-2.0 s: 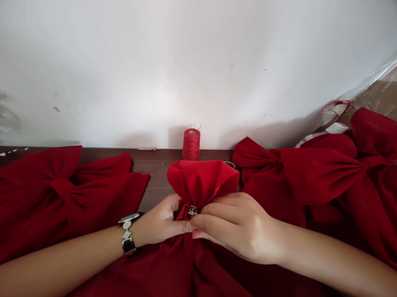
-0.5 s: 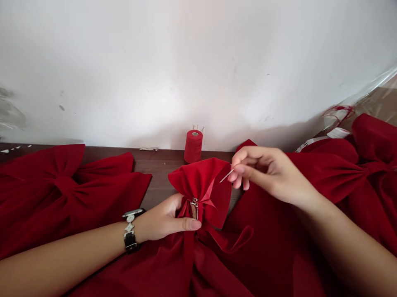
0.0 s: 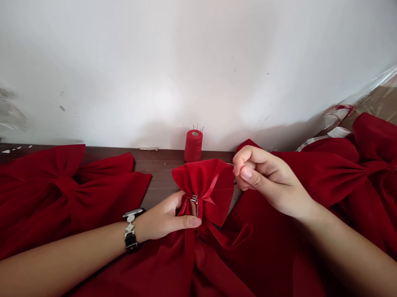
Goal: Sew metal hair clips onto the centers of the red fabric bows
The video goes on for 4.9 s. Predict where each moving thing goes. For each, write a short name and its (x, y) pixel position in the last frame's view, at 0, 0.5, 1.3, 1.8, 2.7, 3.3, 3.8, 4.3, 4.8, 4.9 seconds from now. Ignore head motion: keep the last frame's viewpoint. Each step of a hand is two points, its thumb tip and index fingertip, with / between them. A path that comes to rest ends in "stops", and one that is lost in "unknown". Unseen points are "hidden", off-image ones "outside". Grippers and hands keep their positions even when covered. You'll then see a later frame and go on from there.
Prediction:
left hand: (204, 221)/(199, 209) (202, 219)/(200, 203) (204, 222)/(207, 206) (204, 226)/(201, 217) (206, 231)/(194, 229) (205, 232)/(192, 231) (203, 231)/(189, 229) (204, 229)/(193, 229) (206, 230)/(205, 223) (205, 230)/(207, 220)
right hand: (241, 167)/(241, 177) (226, 191)/(215, 198) (214, 192)/(211, 199) (208, 192)/(207, 201) (207, 195)/(210, 205) (207, 201)/(211, 207) (207, 203)/(211, 204) (206, 203)/(210, 206) (210, 200)/(213, 211) (210, 197)/(212, 210)

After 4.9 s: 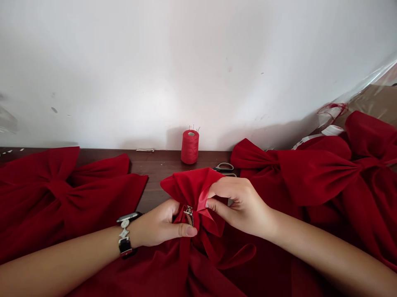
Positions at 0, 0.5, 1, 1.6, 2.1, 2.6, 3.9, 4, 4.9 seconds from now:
red fabric bow with metal hair clip: (190, 218) (188, 202) (190, 201) (195, 212) (193, 206) (187, 208) (188, 218) stops
sewing needle with red thread: hidden (199, 191) (198, 191) hidden hidden (210, 185) (194, 217) stops
left hand: (201, 231)/(203, 221) (197, 207)/(194, 193) (197, 206)/(192, 197) (205, 216)/(200, 208) (199, 212)/(197, 199) (197, 216)/(195, 202) (200, 226)/(204, 206) (200, 226)/(204, 206) (199, 229)/(200, 203)
right hand: (205, 198)/(207, 210) (206, 192)/(194, 191) (207, 194)/(198, 192) (203, 201)/(198, 209) (224, 166)/(227, 178) (219, 194)/(212, 199) (202, 253)/(197, 248) (202, 253)/(197, 248) (197, 253)/(194, 245)

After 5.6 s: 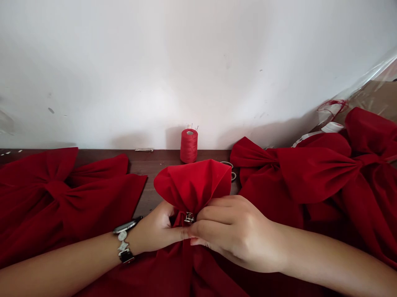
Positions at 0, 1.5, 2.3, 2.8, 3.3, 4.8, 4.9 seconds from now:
left hand: (197, 228)/(195, 209) (177, 256)/(201, 223) (183, 239)/(204, 225) (187, 233)/(187, 237) (194, 225)/(208, 220) (192, 219)/(204, 211) (194, 220)/(205, 214)
right hand: (192, 240)/(193, 235) (196, 211)/(207, 216) (193, 209)/(199, 211) (194, 209)/(202, 215) (205, 197)/(214, 209) (222, 180)/(206, 159) (217, 180)/(202, 167)

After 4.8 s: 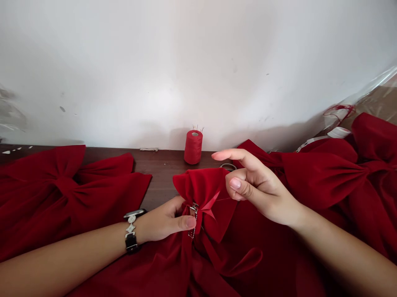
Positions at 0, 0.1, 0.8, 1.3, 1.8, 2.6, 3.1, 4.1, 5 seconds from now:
red fabric bow with metal hair clip: (195, 217) (194, 218) (194, 202) (193, 202) (192, 205) (195, 211) (193, 211) (196, 192) (199, 181)
sewing needle with red thread: hidden hidden hidden hidden hidden hidden hidden (197, 164) (199, 130)
left hand: (198, 219)/(208, 212) (200, 220)/(210, 215) (197, 196)/(193, 182) (193, 201)/(200, 185) (186, 188)/(189, 186) (195, 197)/(198, 199) (197, 207)/(204, 200) (201, 178)/(197, 184) (203, 163)/(202, 168)
right hand: (229, 181)/(214, 160) (224, 181)/(209, 168) (225, 190)/(211, 169) (206, 183)/(197, 177) (206, 189)/(209, 190) (212, 176)/(215, 180) (215, 169)/(217, 175) (196, 155)/(194, 157) (196, 139)/(201, 147)

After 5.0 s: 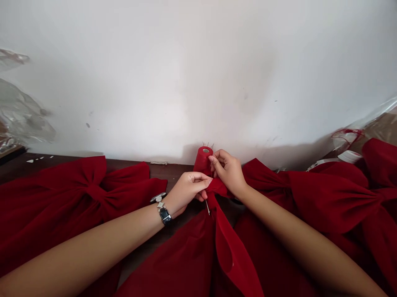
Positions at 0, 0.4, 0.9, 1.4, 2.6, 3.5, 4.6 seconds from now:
red fabric bow with metal hair clip: (211, 199) (211, 198) (209, 201) (209, 201) (208, 202) (208, 202) (215, 226)
black-handled scissors: (246, 192) (246, 192) (246, 192) (243, 188) (230, 187) (229, 186) (240, 194)
left hand: (216, 181)/(214, 185) (216, 180)/(213, 185) (211, 187)/(212, 188) (211, 185)/(211, 189) (211, 185)/(209, 191) (212, 185)/(209, 191) (216, 210)/(216, 217)
right hand: (209, 157)/(212, 164) (209, 158)/(213, 165) (233, 167)/(231, 170) (244, 190)/(247, 188) (229, 199)/(246, 201) (229, 199)/(245, 200) (244, 199)/(250, 200)

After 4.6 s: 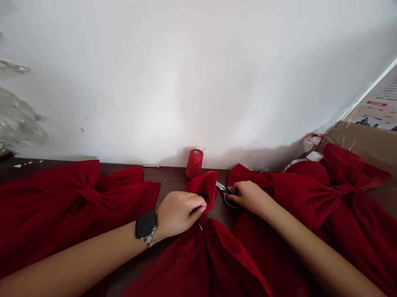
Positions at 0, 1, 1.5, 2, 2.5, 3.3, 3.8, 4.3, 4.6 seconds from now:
red fabric bow with metal hair clip: (203, 220) (191, 235) stops
black-handled scissors: (226, 192) (216, 185) stops
left hand: (203, 206)/(203, 213) (193, 224)/(204, 225) (196, 213)/(193, 223) (195, 212)/(192, 217) (196, 210)/(193, 214) (199, 198)/(199, 204) (199, 197)/(199, 205) (198, 200)/(203, 198) (189, 187)/(198, 191)
right hand: (230, 197)/(235, 198) (178, 292)/(191, 295) (187, 285)/(195, 287) (192, 210)/(196, 210) (194, 206)/(197, 209) (198, 196)/(202, 199) (196, 202)/(198, 196) (200, 194)/(202, 194) (196, 204)/(199, 202)

